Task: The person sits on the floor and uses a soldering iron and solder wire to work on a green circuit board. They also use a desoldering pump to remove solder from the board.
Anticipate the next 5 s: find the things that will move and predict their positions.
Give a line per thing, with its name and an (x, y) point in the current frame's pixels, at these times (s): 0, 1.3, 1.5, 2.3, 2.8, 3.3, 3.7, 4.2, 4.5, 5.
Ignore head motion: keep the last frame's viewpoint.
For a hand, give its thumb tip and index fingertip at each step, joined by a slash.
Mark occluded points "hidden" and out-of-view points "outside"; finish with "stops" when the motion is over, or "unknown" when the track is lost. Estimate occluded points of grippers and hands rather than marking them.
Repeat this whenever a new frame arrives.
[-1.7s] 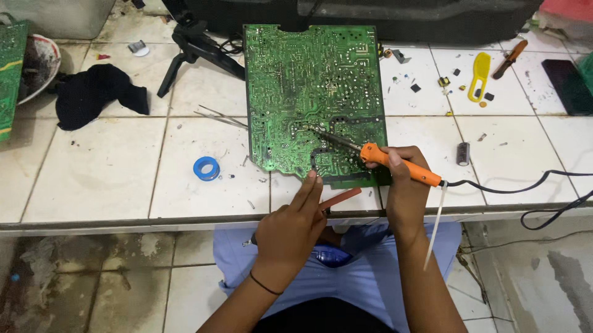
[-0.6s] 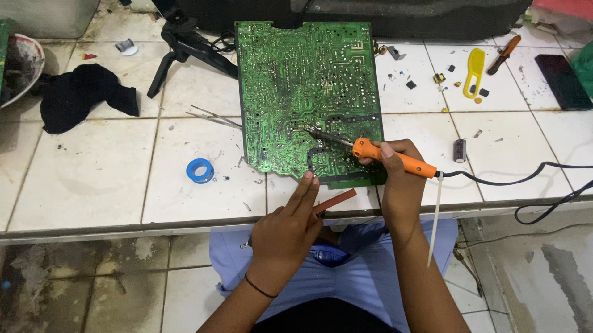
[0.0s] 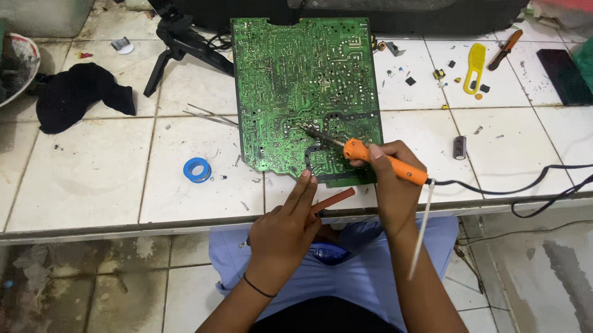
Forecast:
orange soldering iron: (363, 152) (357, 167) (353, 171) (353, 166) stops
red and black desoldering pump: (319, 206) (182, 179) (189, 176) (265, 145) (266, 142) (268, 138) (270, 137) stops
blue solder wire spool: (196, 169) (200, 169) (202, 167) (284, 144) (281, 140) (283, 134) (283, 133) (284, 133) (286, 132) (288, 131)
left hand: (313, 216)/(315, 180) (204, 179)/(182, 154) (208, 173)/(190, 158) (293, 160)/(273, 138) (291, 152)/(278, 135) (291, 147)/(277, 129) (290, 145)/(277, 130) (292, 144)/(278, 128) (292, 145)/(279, 129) (296, 142)/(282, 127)
right hand: (372, 146)/(370, 159) (369, 169)/(367, 170) (366, 174)/(364, 173) (363, 166)/(364, 167) stops

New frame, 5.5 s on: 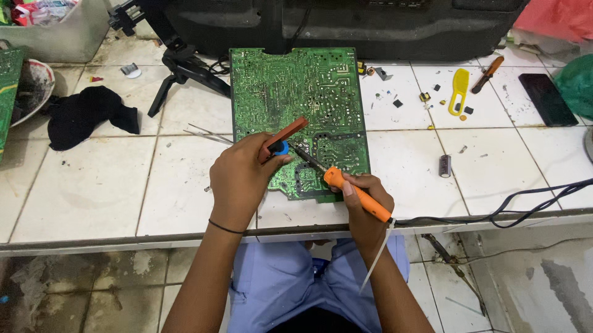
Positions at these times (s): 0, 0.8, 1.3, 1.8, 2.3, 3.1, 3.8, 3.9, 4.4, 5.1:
red and black desoldering pump: (266, 151) (195, 135) (161, 167) (168, 174) stops
blue solder wire spool: (280, 148) (209, 140) (165, 165) stops
left hand: (286, 160)/(275, 143) (225, 148)/(202, 135) (172, 177)/(158, 165) (175, 180)/(162, 173) stops
right hand: (348, 182)/(346, 179) (348, 181)/(346, 176) (346, 182)/(343, 178) (358, 181)/(350, 175) (354, 182)/(348, 177) (346, 185)/(344, 176) (347, 184)/(343, 175) (345, 185)/(344, 177) (341, 184)/(341, 175) (335, 184)/(347, 171)

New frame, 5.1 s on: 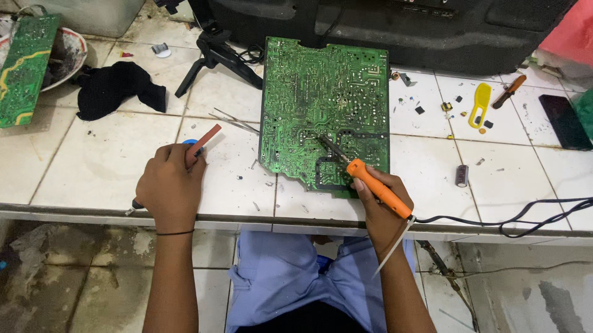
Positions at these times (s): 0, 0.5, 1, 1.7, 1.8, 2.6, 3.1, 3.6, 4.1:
orange soldering iron: (362, 173) (365, 176) (362, 176) (366, 171) (370, 166) (385, 145) (386, 129) (396, 131) (392, 135)
red and black desoldering pump: (192, 154) (191, 155) (191, 155) (192, 155) (192, 156) (256, 182) (256, 191) stops
left hand: (200, 160)/(187, 152) (199, 159)/(188, 151) (199, 159)/(188, 152) (199, 159)/(188, 152) (200, 159)/(188, 152) (280, 175)/(257, 167) (283, 188)/(259, 179) (283, 188)/(258, 180) (281, 183)/(257, 176)
right hand: (358, 180)/(370, 168) (361, 182)/(372, 173) (358, 181)/(369, 170) (364, 176)/(374, 168) (368, 171)/(376, 163) (387, 150)/(391, 147) (389, 133)/(388, 127) (403, 138)/(400, 120) (398, 142)/(398, 127)

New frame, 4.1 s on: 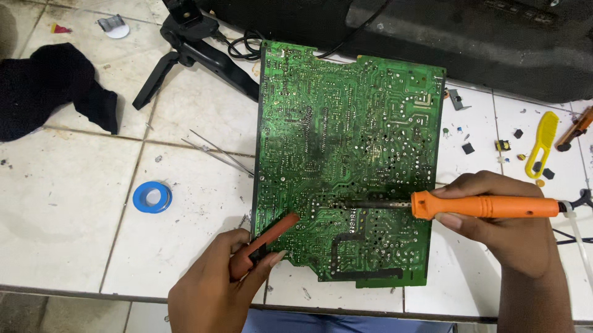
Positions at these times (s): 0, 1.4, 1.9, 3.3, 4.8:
orange soldering iron: (435, 205) (399, 270) (396, 266) (392, 269) (417, 271)
red and black desoldering pump: (242, 263) (250, 254) (194, 275) (273, 205) (369, 212)
left hand: (276, 257)/(244, 240) (280, 258)/(250, 239) (193, 285)/(222, 253) (302, 217)/(300, 184) (393, 229)/(366, 223)
right hand: (443, 218)/(446, 196) (393, 273)/(402, 272) (397, 270)/(400, 267) (394, 272)/(397, 266) (424, 277)/(421, 270)

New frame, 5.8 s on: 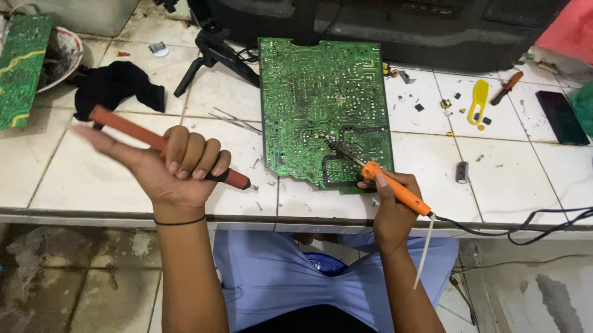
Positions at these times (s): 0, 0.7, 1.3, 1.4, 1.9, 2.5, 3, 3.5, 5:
red and black desoldering pump: (174, 150) (169, 131) (174, 126) (172, 129) (223, 166) (206, 171) (252, 169) (255, 168) (164, 195)
left hand: (86, 144)/(171, 173) (139, 105)/(160, 115) (150, 106)/(172, 109) (150, 111)/(165, 111) (234, 161)/(232, 152) (216, 161)/(201, 155) (272, 164)/(257, 168) (273, 166)/(260, 169) (246, 170)/(230, 146)

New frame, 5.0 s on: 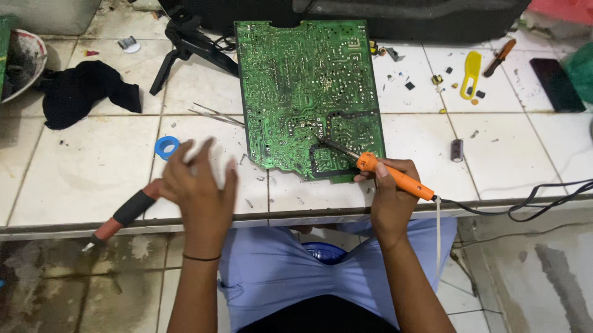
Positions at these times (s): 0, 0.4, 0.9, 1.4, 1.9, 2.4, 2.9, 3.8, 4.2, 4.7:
orange soldering iron: (373, 166) (376, 166) (388, 163) outside (537, 144) outside (478, 118) (394, 110) (397, 110) (387, 117)
red and black desoldering pump: (141, 202) (141, 198) (164, 177) stops
blue solder wire spool: (167, 147) (167, 147) (167, 147) (167, 147) (167, 147) (167, 147) (167, 147) (158, 128) (287, 111) (343, 132)
large green circuit board: (308, 99) (308, 99) (307, 97) (304, 96) (307, 97) (306, 96) (309, 102) (311, 100) (316, 96) (318, 89)
left hand: (229, 166)/(210, 142) (212, 169)/(188, 156) (258, 156)/(249, 160) (254, 155)/(248, 160) (255, 155)/(248, 160) (254, 157)/(246, 162) (270, 171)/(260, 173) (175, 128)/(156, 125) (300, 126)/(281, 92) (355, 147)/(349, 121)
right hand: (381, 164)/(380, 163) (384, 164)/(384, 165) (408, 161)/(398, 163) outside (545, 135)/(547, 141) outside (486, 131)/(484, 120) (394, 118)/(396, 108) (397, 123)/(399, 111) (356, 140)/(381, 123)

